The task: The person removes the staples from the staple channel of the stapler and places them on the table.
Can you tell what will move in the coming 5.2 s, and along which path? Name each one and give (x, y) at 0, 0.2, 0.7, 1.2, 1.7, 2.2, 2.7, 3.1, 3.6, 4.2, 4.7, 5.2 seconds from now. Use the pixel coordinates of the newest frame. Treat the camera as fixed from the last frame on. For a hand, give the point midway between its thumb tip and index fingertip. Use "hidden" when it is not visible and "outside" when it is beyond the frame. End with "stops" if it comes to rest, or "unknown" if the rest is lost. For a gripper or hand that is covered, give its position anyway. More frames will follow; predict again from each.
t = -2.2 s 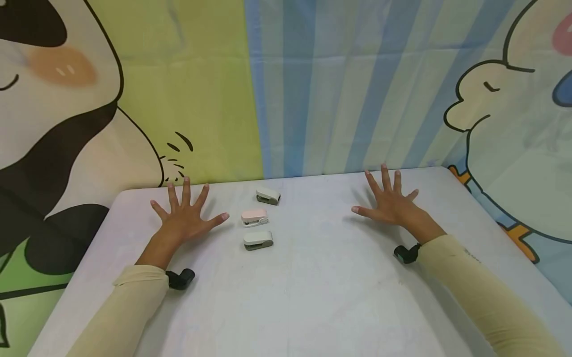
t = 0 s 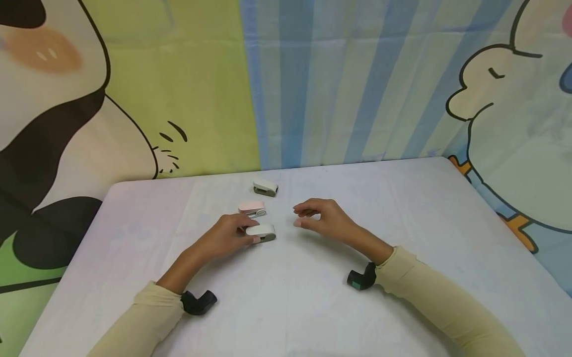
white and olive mini stapler: (261, 233) (269, 233) (285, 233) (295, 249) (297, 249) (297, 250) (298, 251) (298, 251) (297, 251) (300, 248) (300, 250) (306, 250)
left hand: (256, 235) (264, 233) (282, 238) (292, 253) (293, 254) (290, 258) stops
right hand: (292, 218) (291, 221) (292, 237) (302, 252) (304, 255) (297, 256) (294, 255) (294, 254) (292, 256) (295, 252) (302, 251) (313, 251)

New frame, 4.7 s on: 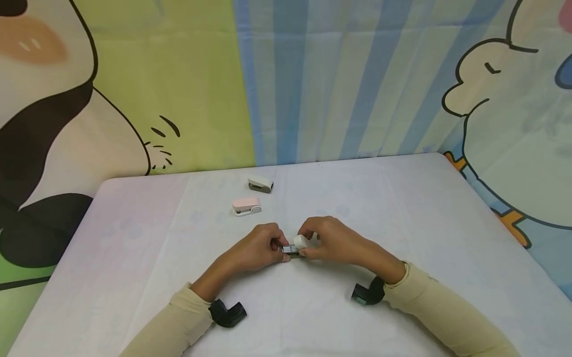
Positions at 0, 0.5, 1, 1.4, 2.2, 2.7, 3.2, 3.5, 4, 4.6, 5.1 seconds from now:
small silver staple strip: hidden hidden hidden hidden (292, 248) (292, 247) (292, 247) (295, 247) (303, 223) (311, 190) (296, 185)
right hand: (297, 248) (308, 248) (318, 249) (296, 240) (295, 254) (294, 252) (292, 253) (296, 252) (305, 228) (310, 193) (296, 185)

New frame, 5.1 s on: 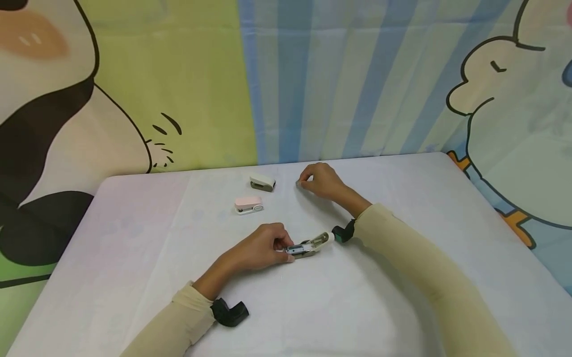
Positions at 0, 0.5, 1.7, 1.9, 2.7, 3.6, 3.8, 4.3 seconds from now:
white and olive mini stapler: (307, 248) (305, 248) (307, 249) (307, 251) (311, 250) (331, 209) (338, 201) (346, 186)
left hand: (291, 256) (291, 257) (290, 258) (290, 258) (291, 257) (312, 214) (319, 204) (327, 190)
right hand: (298, 184) (301, 188) (305, 219) (312, 240) (322, 247) (343, 207) (349, 197) (356, 184)

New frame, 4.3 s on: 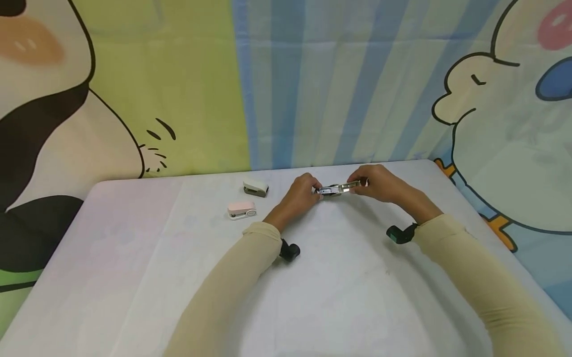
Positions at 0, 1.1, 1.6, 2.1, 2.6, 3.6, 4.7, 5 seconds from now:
pink mini stapler: (241, 210) (241, 210) (241, 210) (241, 210) (240, 208) (267, 220) (282, 240) (281, 240)
left hand: (319, 195) (319, 187) (300, 174) (253, 181) (233, 206) (259, 225) (276, 248) (276, 250)
right hand: (347, 189) (345, 178) (320, 170) (274, 189) (242, 204) (269, 222) (285, 245) (281, 247)

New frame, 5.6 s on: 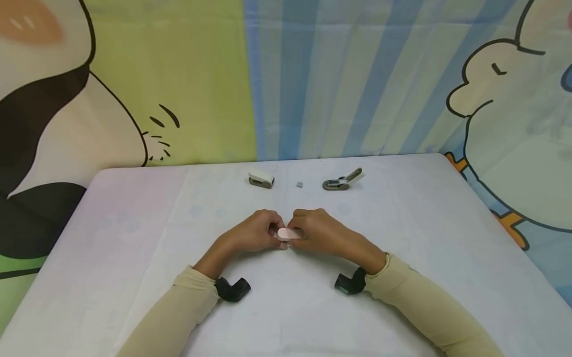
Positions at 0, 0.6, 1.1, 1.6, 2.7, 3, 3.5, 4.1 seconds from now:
right hand: (288, 240) (290, 235) (302, 236) (309, 238) (294, 226) (294, 237) stops

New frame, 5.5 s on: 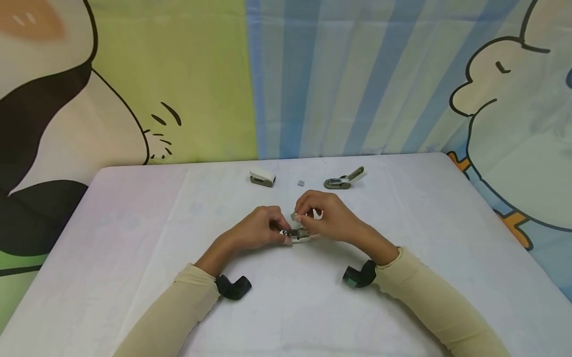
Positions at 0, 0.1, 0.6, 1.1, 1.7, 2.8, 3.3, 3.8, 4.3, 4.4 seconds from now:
pink mini stapler: (300, 234) (304, 234) (308, 233) (307, 233) (308, 233) (308, 233) (308, 234) (309, 234) (327, 218) (330, 215)
small silver staple strip: (294, 216) (299, 208) (305, 192) (296, 189) (298, 193) (299, 192) (299, 192) (299, 192) (299, 192) hidden
left hand: (288, 239) (288, 239) (288, 239) (288, 240) (288, 240) (288, 240) (288, 241) (289, 240) (310, 222) (313, 219)
right hand: (296, 221) (301, 213) (306, 195) (295, 189) (300, 194) (308, 200) (317, 230) (323, 233) (341, 217) (344, 213)

